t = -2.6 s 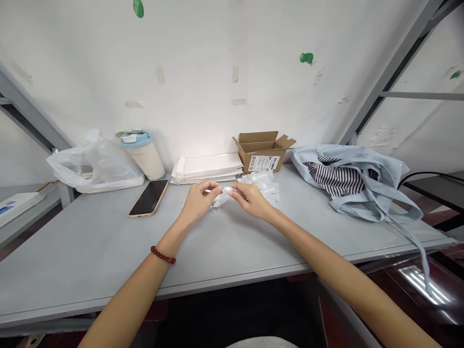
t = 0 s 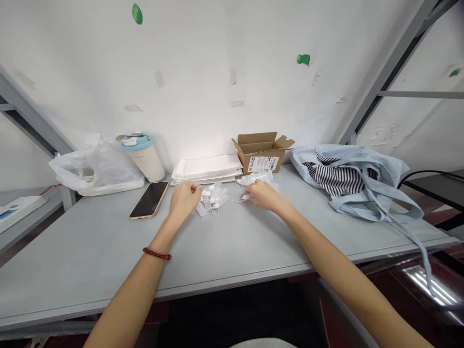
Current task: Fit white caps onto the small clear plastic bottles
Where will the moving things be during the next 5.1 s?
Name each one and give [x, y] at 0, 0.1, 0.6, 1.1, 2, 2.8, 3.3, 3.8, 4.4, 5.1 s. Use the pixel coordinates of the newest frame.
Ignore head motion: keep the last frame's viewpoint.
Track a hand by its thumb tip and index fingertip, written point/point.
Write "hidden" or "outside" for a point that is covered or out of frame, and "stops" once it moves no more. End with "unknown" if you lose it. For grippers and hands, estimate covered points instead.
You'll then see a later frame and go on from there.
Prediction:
small clear bottle with white cap: [248, 196] [247, 197] [241, 191] [239, 193] [237, 194] [234, 196] [236, 196] [237, 193] [239, 187] [233, 190]
left hand: [201, 187]/[200, 195] [202, 187]/[202, 194] [222, 194]/[222, 195] [222, 191]/[222, 199] [226, 194]/[227, 201] [226, 197]/[226, 207] [227, 196]/[227, 206] [224, 192]/[224, 198] stops
right hand: [252, 198]/[247, 198] [252, 198]/[246, 198] [239, 195]/[237, 191] [236, 196]/[233, 193] [236, 197]/[232, 194] [236, 196]/[230, 197] [235, 196]/[230, 196] [233, 194]/[230, 191] [234, 187]/[233, 188] [234, 190]/[231, 191]

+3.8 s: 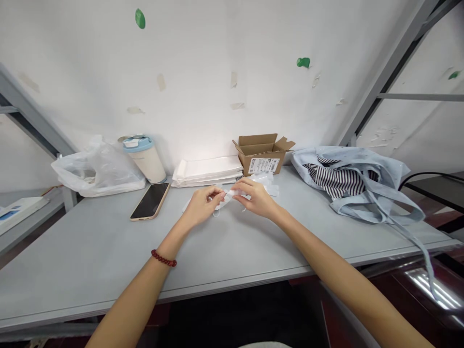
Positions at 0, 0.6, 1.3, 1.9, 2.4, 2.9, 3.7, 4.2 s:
small clear bottle with white cap: [238, 194] [240, 189] [234, 192] [214, 189] hidden hidden hidden hidden
small clear bottle with white cap: hidden hidden hidden hidden [254, 199] [256, 197] [243, 196] [241, 197]
left hand: [225, 193]/[225, 200] [224, 192]/[222, 199] [225, 194]/[222, 202] [211, 187]/[210, 193] [199, 191]/[200, 199] [201, 188]/[201, 195] [226, 198]/[227, 202] [227, 200]/[230, 202]
right hand: [234, 195]/[231, 193] [235, 189]/[234, 189] [235, 191]/[232, 193] [228, 203]/[224, 192] [252, 207]/[250, 197] [253, 201]/[254, 201] [236, 199]/[237, 202] [234, 202]/[234, 201]

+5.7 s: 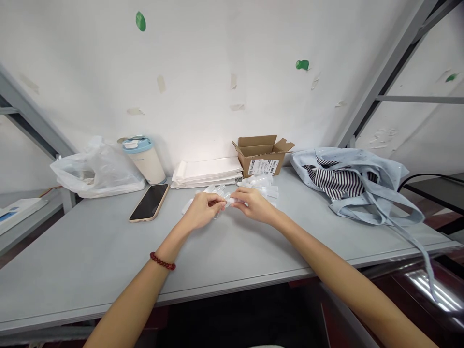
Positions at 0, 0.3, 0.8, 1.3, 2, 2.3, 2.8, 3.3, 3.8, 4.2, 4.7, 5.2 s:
small clear bottle with white cap: hidden hidden hidden hidden hidden hidden hidden hidden hidden [264, 206] [263, 208] [246, 200]
small clear bottle with white cap: hidden hidden hidden hidden hidden hidden hidden hidden hidden [268, 210] [260, 209] [249, 207]
left hand: [225, 204]/[226, 210] [225, 203]/[226, 208] [226, 198]/[224, 202] [223, 196]/[219, 204] [226, 198]/[222, 206] [226, 196]/[223, 205] [226, 194]/[222, 203] [226, 196]/[223, 204] [197, 184]/[199, 189] [206, 193]/[206, 198] [206, 188]/[206, 191] [224, 194]/[224, 198]
right hand: [232, 203]/[229, 202] [231, 204]/[228, 201] [228, 203]/[228, 198] [232, 197]/[231, 196] [233, 195]/[242, 207] [233, 193]/[243, 206] [233, 192]/[242, 205] [231, 195]/[238, 206] [251, 200]/[253, 196] [263, 209]/[266, 204] [265, 217]/[266, 214] [245, 206]/[247, 206]

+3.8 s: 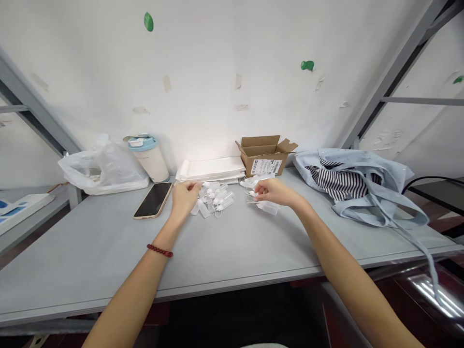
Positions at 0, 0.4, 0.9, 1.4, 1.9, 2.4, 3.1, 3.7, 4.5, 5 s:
small clear bottle with white cap: hidden [266, 206] [266, 207] [249, 199] [249, 195] [245, 198] [239, 196] [243, 197] stops
small clear bottle with white cap: hidden [271, 210] [262, 208] [252, 206] [251, 208] [245, 212] [247, 217] stops
left hand: [201, 183]/[202, 187] [210, 191]/[209, 196] [209, 187]/[209, 190] [228, 193]/[227, 196] [234, 195]/[235, 195] [227, 189]/[229, 193] [232, 193]/[231, 201] [236, 197]/[236, 206] stops
right hand: [254, 199]/[256, 195] [265, 208]/[268, 203] [267, 216]/[269, 214] [249, 205]/[250, 205] [247, 198]/[245, 200] [249, 202]/[239, 202] [246, 195]/[239, 196] [244, 196]/[240, 198] stops

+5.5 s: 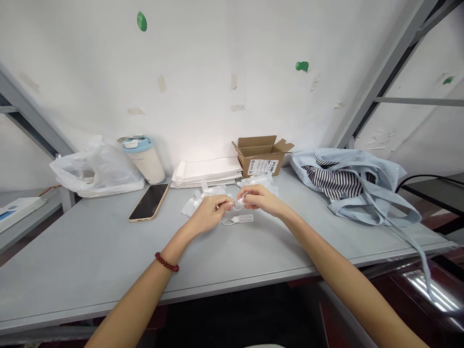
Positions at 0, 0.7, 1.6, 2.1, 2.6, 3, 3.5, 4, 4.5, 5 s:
small clear bottle with white cap: [241, 201] [241, 205] [240, 204] [241, 205] [239, 202] [231, 194] hidden hidden hidden hidden
small clear bottle with white cap: [243, 218] [243, 218] [243, 218] [243, 218] [243, 218] [243, 218] [241, 220] [239, 198] stops
left hand: [232, 203]/[234, 212] [233, 206]/[235, 215] [236, 203]/[236, 211] [236, 208]/[237, 214] [232, 199]/[233, 208] [221, 190]/[219, 199] [203, 189]/[203, 194] [218, 189]/[217, 198] [223, 193]/[223, 202] [227, 196]/[227, 205]
right hand: [244, 200]/[242, 203] [243, 204]/[241, 207] [242, 202]/[240, 203] [243, 205]/[240, 207] [242, 202]/[241, 203] [236, 195]/[236, 200] [240, 231]/[240, 221] [236, 204]/[238, 202] [237, 200]/[239, 197] [237, 201]/[239, 197]

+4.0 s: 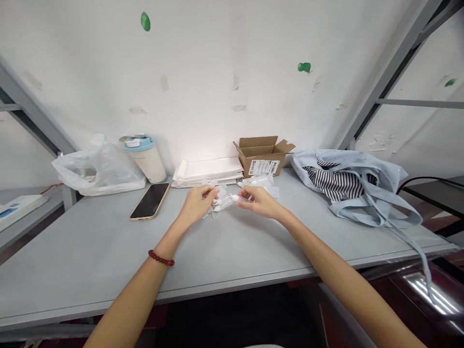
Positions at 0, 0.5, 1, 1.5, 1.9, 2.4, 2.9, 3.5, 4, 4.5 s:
left hand: [219, 189]/[218, 198] [225, 193]/[224, 202] [229, 196]/[228, 204] [228, 197]/[228, 206] [228, 199]/[227, 208] [229, 201]/[227, 210] [228, 199]/[227, 205] [229, 203]/[228, 210] [229, 205]/[229, 212] [231, 208]/[229, 215]

